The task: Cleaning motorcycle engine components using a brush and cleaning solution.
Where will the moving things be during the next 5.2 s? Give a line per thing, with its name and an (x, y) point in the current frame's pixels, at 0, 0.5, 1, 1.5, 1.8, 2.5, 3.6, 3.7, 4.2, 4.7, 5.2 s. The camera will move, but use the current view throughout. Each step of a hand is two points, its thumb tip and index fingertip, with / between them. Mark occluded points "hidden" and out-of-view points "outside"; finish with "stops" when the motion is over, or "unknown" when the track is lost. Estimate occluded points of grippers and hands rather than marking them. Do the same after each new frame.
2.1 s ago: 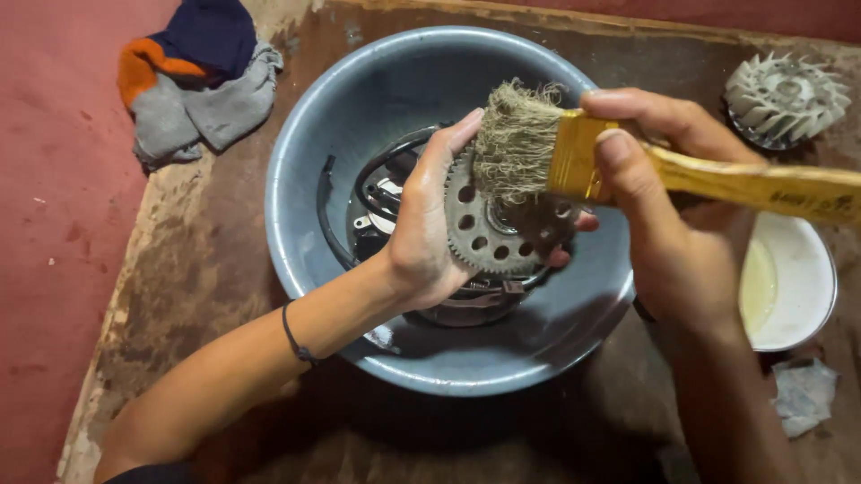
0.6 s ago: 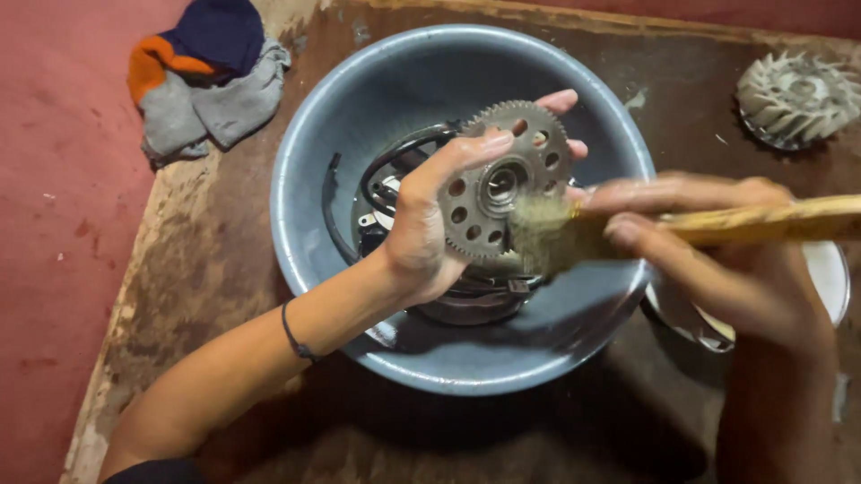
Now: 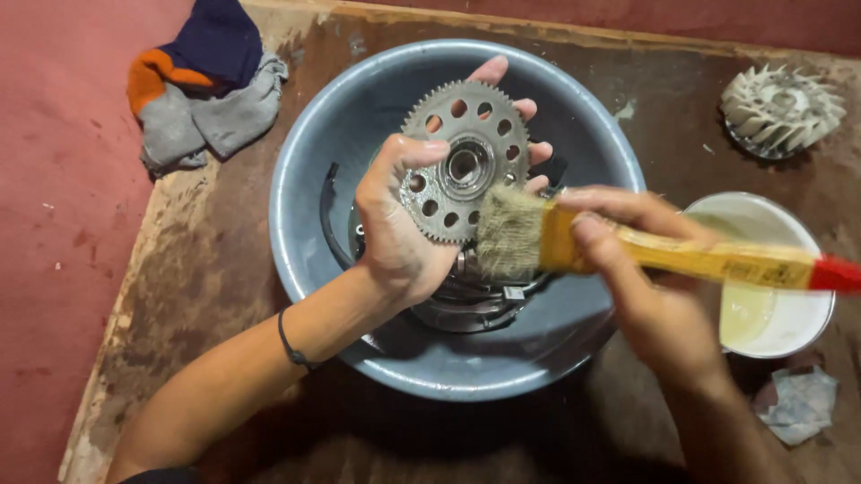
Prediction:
metal gear with round holes: (464, 163) (459, 153) (462, 151) (470, 162) (481, 185) (497, 180) (471, 174) (465, 171) (460, 176) stops
yellow paintbrush with red tip: (659, 251) (644, 248) (668, 223) (659, 236) (674, 184) (625, 235) (819, 272) (844, 274) (786, 278) (793, 268) (802, 277)
left hand: (432, 150)/(502, 63) (423, 135)/(493, 52) (423, 135)/(493, 54) (382, 81)/(511, 77) (412, 90)/(538, 94) (439, 100)/(554, 115) (425, 89)/(520, 90) (419, 89)/(517, 89) (418, 102)/(497, 96) (427, 108)/(490, 106) (446, 126)/(500, 110)
right hand: (586, 226)/(575, 205) (586, 216)/(571, 207) (599, 196)/(579, 185) (578, 201)/(564, 195) (609, 141)/(590, 132) (531, 228)/(510, 207) (762, 261)/(760, 241) (796, 254)/(789, 238) (735, 277)/(737, 260) (740, 256)/(715, 244) (809, 260)/(783, 239)

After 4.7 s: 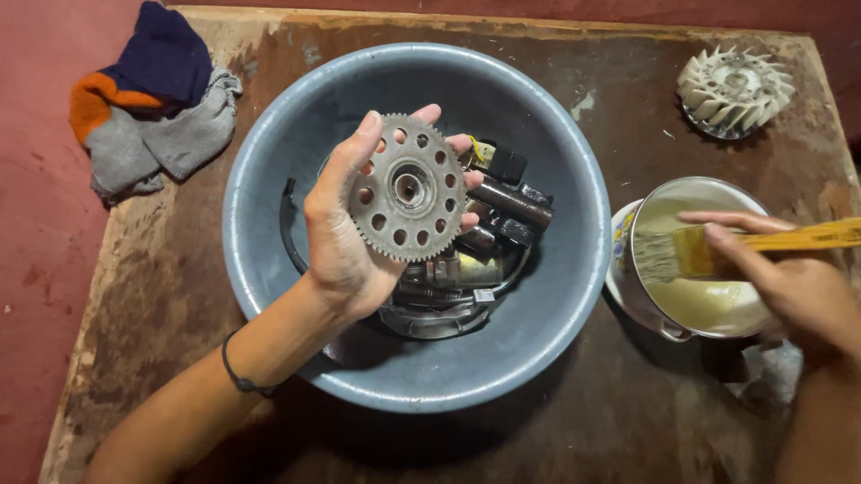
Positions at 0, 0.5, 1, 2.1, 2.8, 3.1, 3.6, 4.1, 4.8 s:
metal gear with round holes: (406, 188) (412, 190) (462, 260) (465, 277) (470, 269) (470, 273) (467, 279) (471, 259) (522, 184)
yellow paintbrush with red tip: (760, 243) (770, 251) (749, 249) (628, 288) (648, 235) (640, 241) (636, 274) (640, 240) (664, 203)
left hand: (360, 120)/(436, 110) (385, 136)/(446, 112) (463, 304)/(487, 158) (458, 308)/(542, 193) (451, 296)/(552, 210) (447, 301)/(548, 217) (446, 302)/(544, 226) (468, 291)/(554, 192) (486, 247)/(634, 95)
right hand: (708, 235)/(685, 225) (775, 233)/(749, 215) (751, 235)/(729, 216) (554, 271)/(539, 255) (560, 241)/(547, 238) (561, 248)/(553, 248) (581, 243)/(574, 236) (596, 219)/(568, 196) (647, 163)/(616, 149)

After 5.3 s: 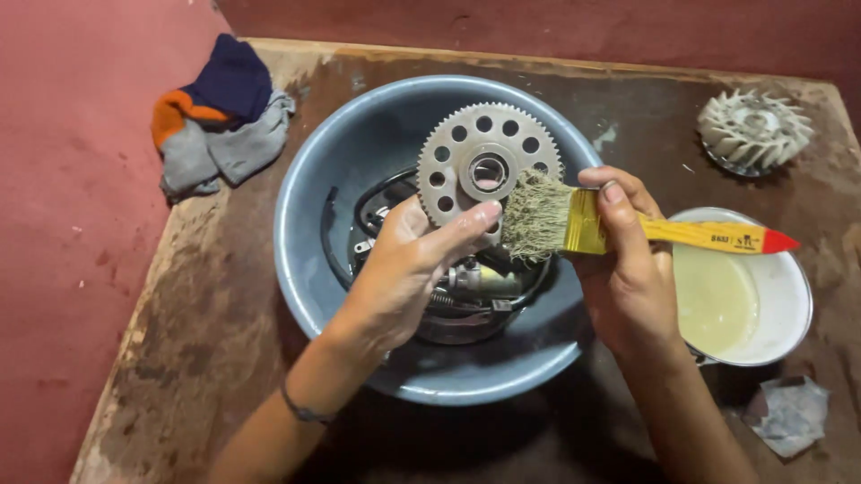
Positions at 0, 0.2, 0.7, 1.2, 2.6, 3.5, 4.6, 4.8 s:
metal gear with round holes: (488, 171) (470, 175) (474, 204) (482, 231) (471, 237) (472, 198) stops
yellow paintbrush with red tip: (646, 229) (640, 242) (560, 287) (545, 335) (608, 306) (641, 324) (619, 361) (650, 302)
left hand: (492, 217)/(502, 193) (466, 194)/(476, 173) (473, 232)/(462, 213) (473, 257)/(466, 233) (484, 257)/(492, 228) (489, 215)/(490, 182) (481, 203)/(484, 176) (483, 199)/(483, 175)
right hand: (617, 194)/(589, 178) (594, 197)/(566, 190) (511, 244)/(517, 204) (489, 285)/(481, 248) (527, 258)/(535, 226) (558, 255)/(564, 240) (532, 283)/(540, 265) (564, 242)/(570, 228)

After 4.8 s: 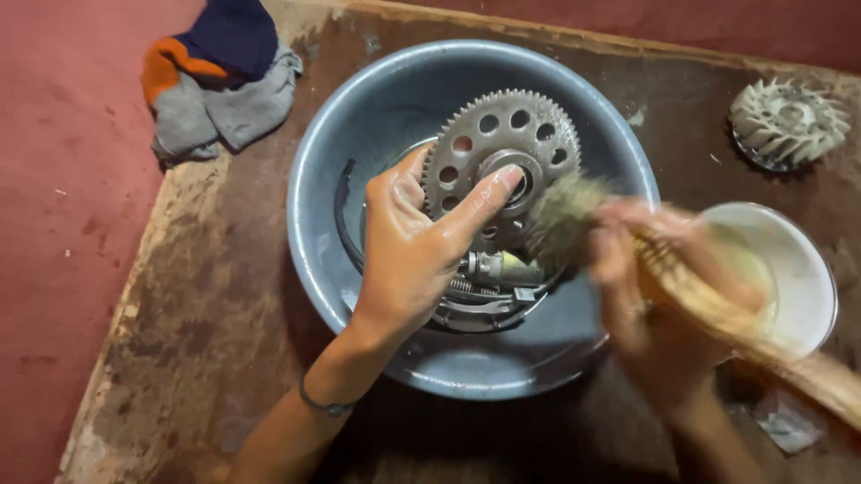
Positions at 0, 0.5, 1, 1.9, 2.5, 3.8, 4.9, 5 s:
metal gear with round holes: (502, 169) (503, 162) (491, 156) (488, 149) (493, 151) (496, 171) (518, 229) (517, 215)
yellow paintbrush with red tip: (693, 296) (689, 280) (660, 315) (694, 203) (689, 193) (675, 256) (688, 232) (689, 257)
left hand: (512, 177)/(511, 149) (513, 175)/(512, 151) (496, 161)/(493, 134) (486, 150)/(479, 127) (492, 154)/(488, 129) (493, 167)/(494, 138) (540, 238)/(542, 202) (527, 215)/(530, 181)
right hand: (597, 228)/(604, 212) (579, 255)/(585, 226) (579, 223)/(581, 214) (616, 155)/(611, 144) (593, 179)/(579, 179) (605, 209)/(595, 194) (600, 203)/(607, 168) (606, 244)/(599, 204)

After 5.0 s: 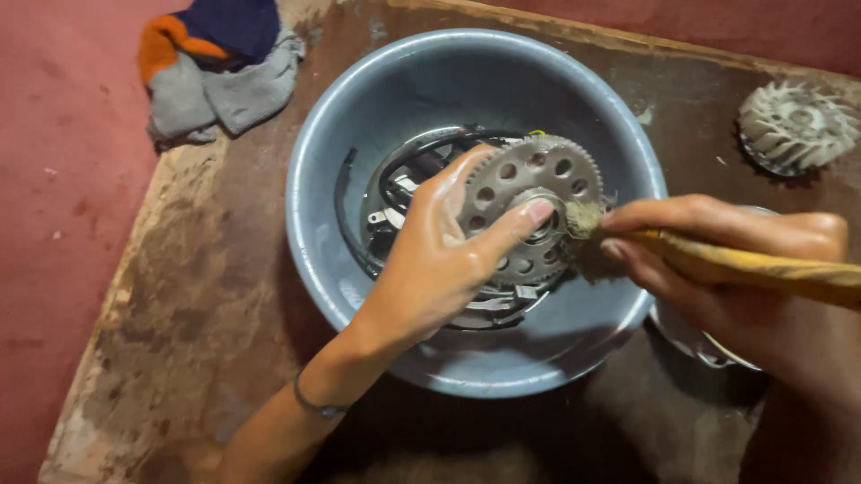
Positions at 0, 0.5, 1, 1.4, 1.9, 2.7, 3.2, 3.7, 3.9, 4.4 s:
metal gear with round holes: (533, 210) (535, 208) (538, 212) (538, 196) (520, 183) (523, 174) (529, 170) (520, 169) (526, 163) (521, 161)
yellow paintbrush with red tip: (713, 258) (717, 252) (726, 281) (745, 236) (686, 352) (681, 356) (726, 262) (673, 358) (724, 264) (687, 319)
left hand: (545, 209)/(547, 174) (546, 201)/(548, 164) (561, 212)/(562, 172) (561, 202)/(556, 167) (540, 183)/(536, 157) (532, 174)/(529, 145) (534, 169)/(532, 138) (524, 168)/(520, 140) (524, 164)/(516, 133) (526, 163)/(518, 131)
right hand: (624, 243)/(621, 201) (615, 242)/(618, 207) (614, 225)/(625, 188) (647, 202)/(665, 189) (596, 233)/(609, 211) (550, 272)/(563, 254) (644, 196)/(648, 194) (552, 266)/(558, 248) (640, 202)/(641, 202) (590, 245)/(597, 225)

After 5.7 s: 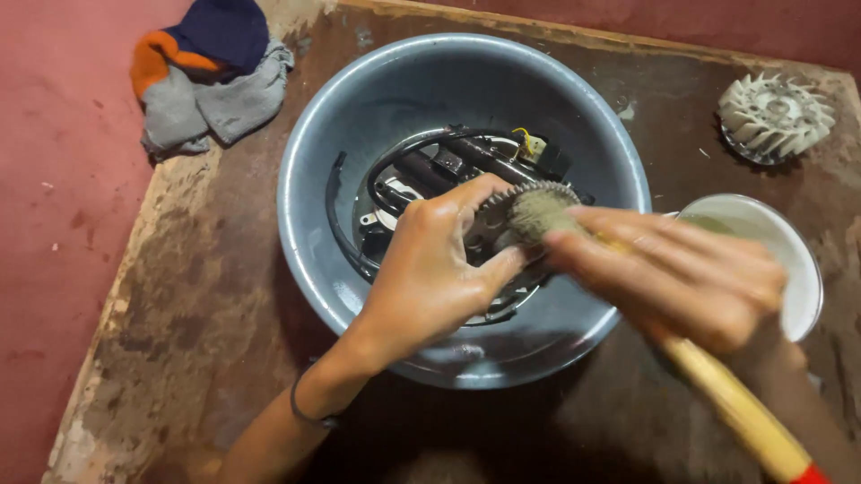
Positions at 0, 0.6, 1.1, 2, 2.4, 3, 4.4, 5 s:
metal gear with round holes: (518, 226) (502, 232) (491, 253) (525, 129) (483, 146) (494, 222) (489, 232) (512, 260)
yellow paintbrush with red tip: (673, 343) (658, 360) (615, 259) (649, 162) (582, 209) (645, 318) (634, 349) (664, 342)
left hand: (520, 252)/(534, 208) (505, 254)/(506, 140) (483, 266)/(525, 155) (534, 173)/(531, 157) (481, 150)/(484, 127) (516, 245)/(517, 215) (501, 261)/(508, 233) (514, 284)/(519, 249)
right hand: (582, 246)/(571, 223) (562, 277)/(567, 254) (532, 233)/(534, 211) (587, 142)/(559, 145) (541, 189)/(537, 217) (531, 247)/(562, 198) (553, 283)/(562, 256) (575, 289)/(591, 245)

